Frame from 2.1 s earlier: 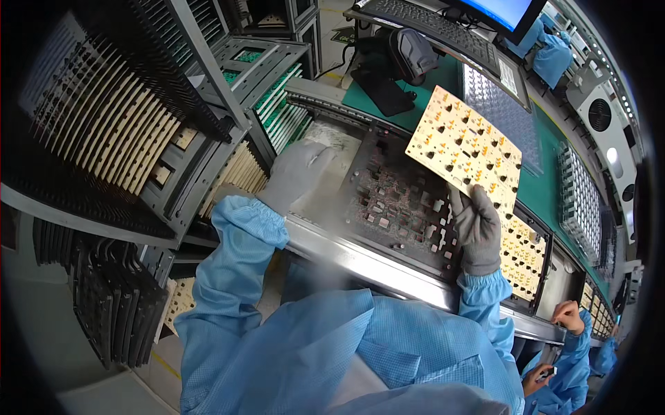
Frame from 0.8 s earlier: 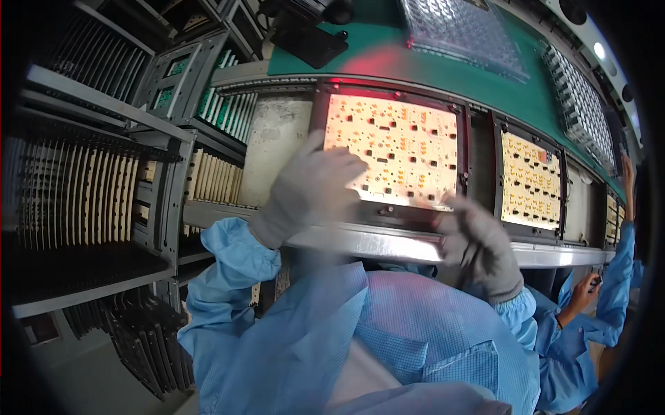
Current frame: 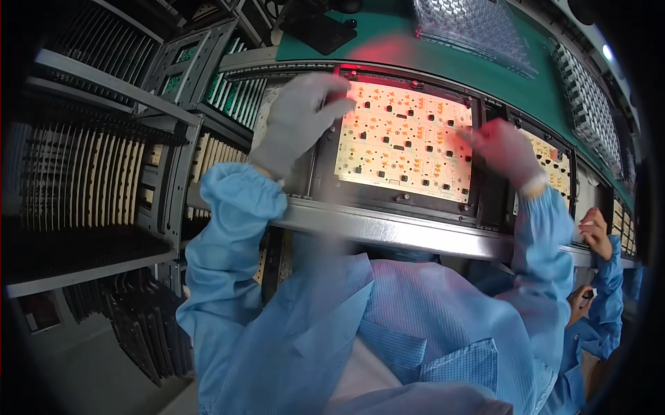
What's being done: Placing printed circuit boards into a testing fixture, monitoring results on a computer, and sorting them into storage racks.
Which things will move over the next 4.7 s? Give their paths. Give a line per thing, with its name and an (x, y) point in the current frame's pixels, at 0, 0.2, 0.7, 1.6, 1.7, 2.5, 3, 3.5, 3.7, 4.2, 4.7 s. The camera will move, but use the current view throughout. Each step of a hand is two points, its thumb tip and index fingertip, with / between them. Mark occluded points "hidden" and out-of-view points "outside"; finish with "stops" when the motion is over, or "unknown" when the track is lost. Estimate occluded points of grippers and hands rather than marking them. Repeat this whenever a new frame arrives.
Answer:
cream printed circuit board: (405, 140) (406, 142) (423, 136) (552, 183) (557, 181) hidden hidden hidden hidden hidden hidden
black board carrier fixture: (403, 143) (400, 144) (417, 142) (553, 186) (556, 182) hidden hidden hidden hidden hidden hidden
left hand: (348, 141)/(349, 125) (355, 100)/(343, 79) (342, 76)/(339, 65) (324, 108)/(321, 91) (310, 141)/(311, 123) (289, 163)/(267, 153) (284, 375)/(271, 376) outside outside outside outside
right hand: (463, 128)/(483, 148) (453, 210)/(476, 216) (369, 184)/(363, 155) (492, 160)/(507, 176) (497, 157)/(511, 170) (346, 233)/(333, 227) (338, 189)/(328, 189) (303, 199)/(295, 188) (288, 242)/(283, 233) (281, 313)/(274, 308) outside

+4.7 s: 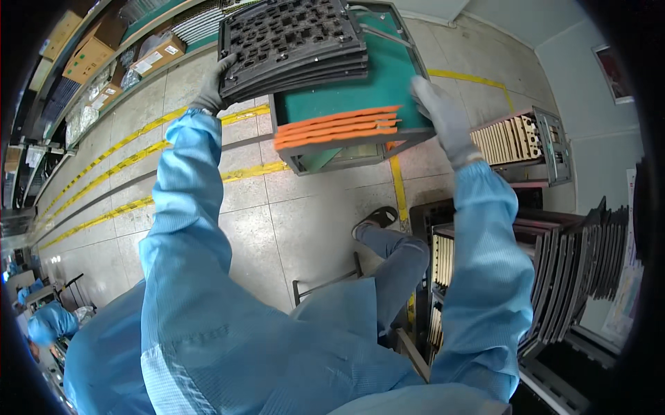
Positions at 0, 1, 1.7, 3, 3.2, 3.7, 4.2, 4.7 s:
stack of black carrier fixtures: (293, 47) (442, 11) (582, 253) (580, 259) stops
black board carrier fixture: hidden hidden (594, 255) outside outside outside (405, 413) (383, 414)
left hand: (229, 58)/(241, 57) outside (601, 212)/(594, 211) outside outside (445, 413)/(448, 409) (441, 412)/(443, 406) (506, 402)/(514, 395)
right hand: (419, 86)/(411, 82) (498, 102)/(490, 92) (553, 310)/(550, 311) outside outside outside outside outside

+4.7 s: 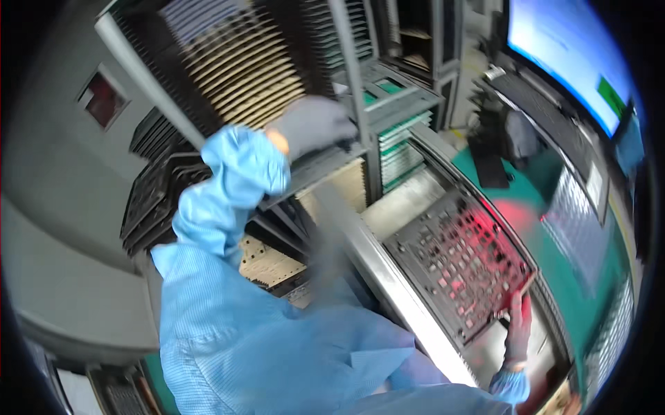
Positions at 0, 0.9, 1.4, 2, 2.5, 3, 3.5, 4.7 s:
black board carrier fixture: (459, 265) (448, 248) (466, 261) (468, 259) (468, 259) (468, 259) (468, 259) (477, 269)
cream printed circuit board: hidden hidden (432, 100) (524, 233) (509, 247) (478, 263) (473, 265) (479, 270)
left hand: (347, 128)/(338, 115) (223, 18)/(223, 19) (356, 127)/(363, 123) (443, 204)/(455, 183) (431, 198)/(440, 180) (433, 268)/(459, 255) (430, 271)/(457, 256) (421, 257)/(427, 246)
right hand: (521, 288)/(521, 279) (497, 273)/(526, 256) (450, 283)/(461, 253) (518, 277)/(516, 259) (512, 297)/(505, 279) (478, 304)/(472, 287) (477, 303)/(465, 290) (534, 269)/(531, 283)

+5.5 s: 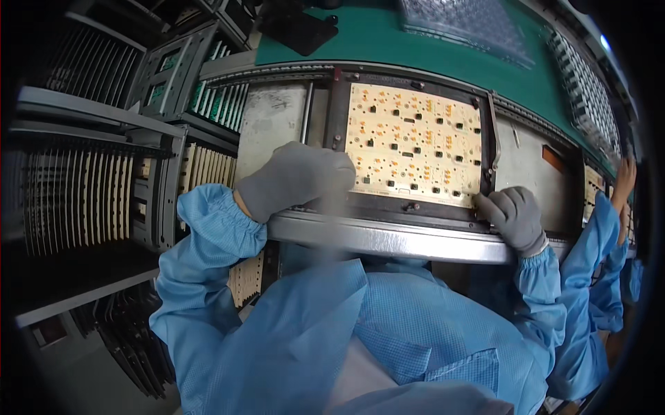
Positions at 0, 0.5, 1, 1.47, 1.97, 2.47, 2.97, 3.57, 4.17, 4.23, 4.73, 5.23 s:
black board carrier fixture: (412, 145) (412, 159) (415, 160) (423, 162) (448, 151) (449, 144) (444, 169) (436, 165) (437, 176) (433, 184) (438, 161) (423, 151)
cream printed circuit board: (415, 143) (418, 156) (419, 158) (427, 158) (449, 148) (457, 142) (448, 168) (440, 162) (439, 174) (436, 182) (442, 161) (429, 152)
left hand: (333, 182)/(341, 179) (338, 198)/(343, 193) (370, 111)/(364, 93) (383, 109)/(371, 100) (385, 56)/(400, 80) (437, 73)/(431, 70) (410, 100)/(398, 100) (392, 98)/(383, 97) (421, 131)/(418, 116) (412, 128)/(408, 109) (383, 108)/(385, 95) (365, 102)/(368, 90)
right hand: (488, 211)/(480, 197) (477, 216)/(473, 207) (402, 200)/(397, 135) (413, 202)/(401, 137) (461, 189)/(449, 122) (465, 134)/(455, 144) (430, 208)/(425, 141) (418, 201)/(414, 138) (420, 215)/(412, 146) (416, 220)/(411, 151) (506, 181)/(520, 158) (493, 179)/(487, 168)

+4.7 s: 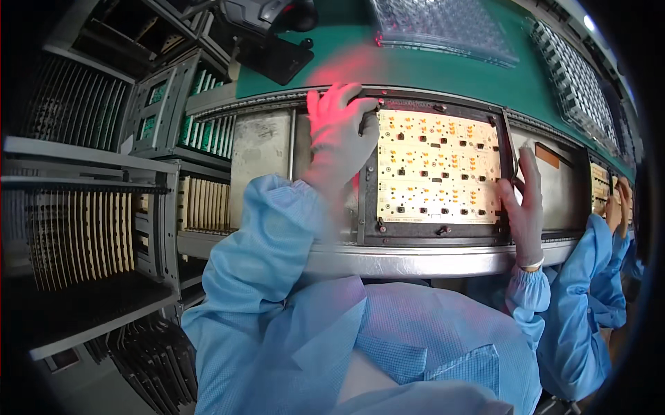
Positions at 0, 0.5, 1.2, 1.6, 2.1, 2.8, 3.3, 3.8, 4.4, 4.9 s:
black board carrier fixture: (434, 169) (419, 164) (430, 172) (427, 166) (434, 160) (460, 173) (428, 159) (425, 148) (419, 146) (518, 172)
cream printed circuit board: (439, 168) (424, 162) (435, 170) (431, 163) (438, 159) (463, 170) (433, 158) (427, 144) (422, 144) (520, 171)
left hand: (372, 119)/(373, 105) (353, 115)/(355, 102) (367, 135)/(372, 113) (367, 129)/(372, 111) (377, 136)/(378, 117) (440, 230)/(454, 214) (418, 199)/(430, 192) (463, 194)/(482, 184) (461, 204)/(477, 193) (309, 302)/(304, 281)
right hand: (506, 181)/(518, 154) (493, 180)/(485, 168) (501, 187)/(494, 179) (501, 181)/(491, 170) (506, 192)/(496, 172) (508, 224)/(500, 213) (501, 202)/(490, 185) (510, 182)/(491, 168) (506, 191)/(497, 167) (441, 243)/(435, 214)

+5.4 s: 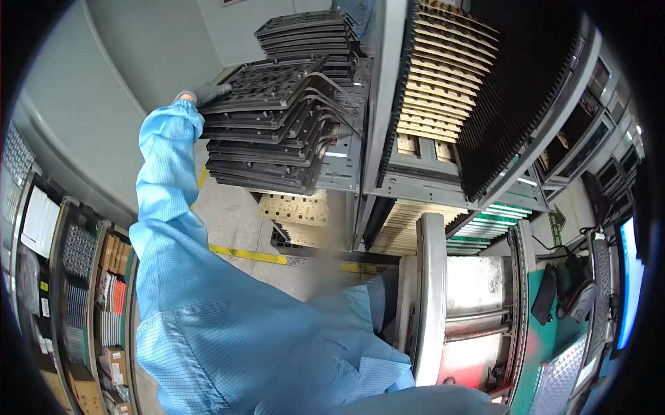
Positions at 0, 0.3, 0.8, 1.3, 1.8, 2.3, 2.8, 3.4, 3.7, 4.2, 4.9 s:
black board carrier fixture: (262, 83) (261, 81) (218, 76) (336, 170) (459, 313) (478, 317) (476, 323) (469, 339) (479, 349) (477, 350) (402, 392)
cream printed circuit board: hidden hidden hidden hidden hidden hidden hidden hidden hidden (438, 17) (479, 315)
left hand: (233, 83)/(219, 79) (219, 86)/(206, 87) (160, 122)/(168, 105) (235, 187)/(257, 178) (429, 233)/(431, 235) (481, 260)/(475, 257) (477, 270)/(472, 264) (505, 142)/(500, 130) outside (445, 7)/(445, 6) (420, 139)/(409, 139)
right hand: (451, 380)/(449, 379) (455, 364)/(460, 360) (450, 346)/(464, 331) (356, 331)/(385, 282) (509, 357)/(521, 343) (508, 356)/(507, 348) (494, 370)/(495, 375) (476, 407)/(492, 409) (468, 398)/(491, 406) (469, 393)/(494, 399) unknown

